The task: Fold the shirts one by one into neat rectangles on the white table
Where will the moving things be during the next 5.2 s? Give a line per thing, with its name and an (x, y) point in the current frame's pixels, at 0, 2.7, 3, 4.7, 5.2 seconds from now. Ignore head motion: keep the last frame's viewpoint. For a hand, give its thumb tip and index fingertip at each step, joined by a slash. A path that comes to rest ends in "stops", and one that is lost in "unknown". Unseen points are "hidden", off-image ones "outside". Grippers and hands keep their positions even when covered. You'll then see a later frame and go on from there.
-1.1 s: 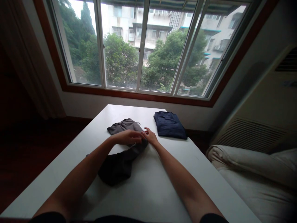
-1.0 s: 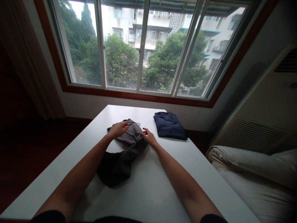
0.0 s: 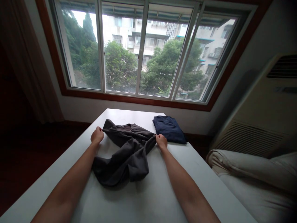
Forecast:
left hand: (102, 131)/(102, 131) (66, 138)/(64, 139) (65, 146)/(64, 144) unknown
right hand: (158, 136)/(157, 139) (179, 142)/(179, 143) (188, 153)/(189, 155) unknown

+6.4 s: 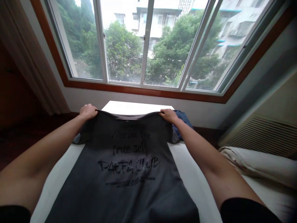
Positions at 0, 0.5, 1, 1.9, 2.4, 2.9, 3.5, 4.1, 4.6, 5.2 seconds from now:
dark gray printed T-shirt: (128, 166) (128, 166) (128, 158) (129, 154) (128, 153) (128, 153) (127, 152) stops
left hand: (99, 113)/(97, 112) (113, 116)/(111, 118) (113, 110)/(113, 110) (125, 114)/(126, 110) (105, 115)/(102, 114) (90, 116)/(86, 115) (121, 129)/(123, 127) (172, 215)/(183, 209) outside outside/(193, 222)
right hand: (159, 113)/(161, 114) (155, 118)/(156, 119) (156, 114)/(158, 114) (140, 118)/(140, 115) (141, 122)/(142, 119) (143, 122)/(142, 120) (170, 129)/(171, 127) (171, 117)/(173, 117) (175, 120)/(177, 120) (182, 122)/(183, 122)

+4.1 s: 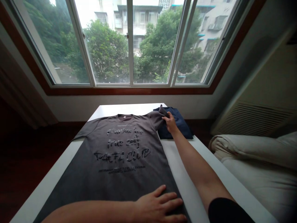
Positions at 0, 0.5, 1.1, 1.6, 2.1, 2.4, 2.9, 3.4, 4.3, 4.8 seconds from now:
dark gray printed T-shirt: (122, 157) (122, 159) (122, 160) (123, 159) (123, 159) (123, 159) (123, 159) (124, 157) (122, 158) (123, 164)
left hand: outside/(185, 219) outside outside outside outside/(172, 220) (126, 149)/(128, 147) (123, 127)/(123, 123) (113, 120)/(110, 117) (108, 134)/(107, 129) (93, 147)/(89, 139)
right hand: (163, 116)/(165, 116) (168, 119)/(170, 118) (174, 120)/(176, 120) (146, 134)/(143, 129) (143, 138)/(144, 131) (140, 135)/(141, 129) (127, 126)/(129, 121) (136, 121)/(139, 117) (135, 134)/(136, 127) (142, 134)/(144, 129)

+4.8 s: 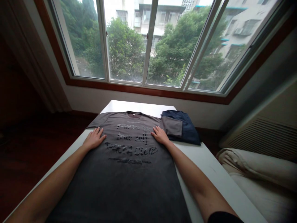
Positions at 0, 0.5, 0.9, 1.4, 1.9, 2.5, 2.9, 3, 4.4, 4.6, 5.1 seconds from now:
left hand: (106, 135)/(103, 128) (106, 139)/(106, 131) (103, 133)/(98, 128) (108, 137)/(108, 129) (120, 138)/(118, 131) (111, 131)/(108, 126) (123, 137)/(123, 131) (127, 140)/(127, 133) unknown
right hand: (151, 132)/(153, 127) (149, 139)/(150, 132) (152, 137)/(155, 131) (149, 140)/(149, 132) (149, 141)/(149, 134) (166, 129)/(165, 127) (180, 130)/(185, 128) (178, 129)/(184, 127) (149, 127)/(149, 124) (145, 127)/(143, 125) (149, 128)/(152, 123)

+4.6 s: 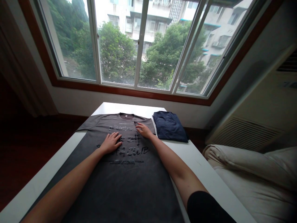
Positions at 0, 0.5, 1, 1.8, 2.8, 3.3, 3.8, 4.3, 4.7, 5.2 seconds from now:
left hand: (121, 143)/(122, 136) (122, 142)/(122, 136) (124, 144)/(122, 136) (124, 145)/(123, 135) (120, 141)/(118, 133) (93, 127)/(93, 126) (80, 126)/(81, 128) unknown
right hand: (137, 129)/(135, 127) (141, 129)/(144, 125) (134, 133)/(136, 127) (135, 131)/(138, 125) (142, 129)/(145, 126) (142, 129)/(144, 127) (141, 129)/(142, 128) (141, 129)/(142, 128) (141, 130)/(142, 129) (137, 131)/(139, 127)

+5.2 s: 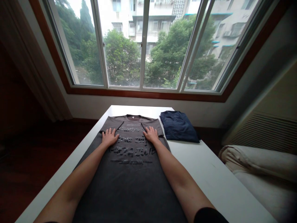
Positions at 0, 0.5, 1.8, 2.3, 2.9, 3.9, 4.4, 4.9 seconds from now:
dark gray printed T-shirt: (130, 155) (130, 155) (129, 154) (124, 154) (120, 153) (121, 153) (120, 153) (130, 152)
left hand: (119, 134)/(115, 129) (148, 165)/(150, 152) (168, 207)/(171, 205) (133, 206)/(140, 207) (132, 213)/(134, 210) (150, 210)/(153, 209) (148, 216)/(143, 217) (169, 212)/(172, 212)
right hand: (144, 132)/(146, 128) (155, 130)/(153, 128) (150, 119)/(151, 117) (139, 112)/(140, 115) (129, 117)/(130, 115) (141, 122)/(141, 118) (140, 120)/(139, 118) (148, 115)/(147, 111)

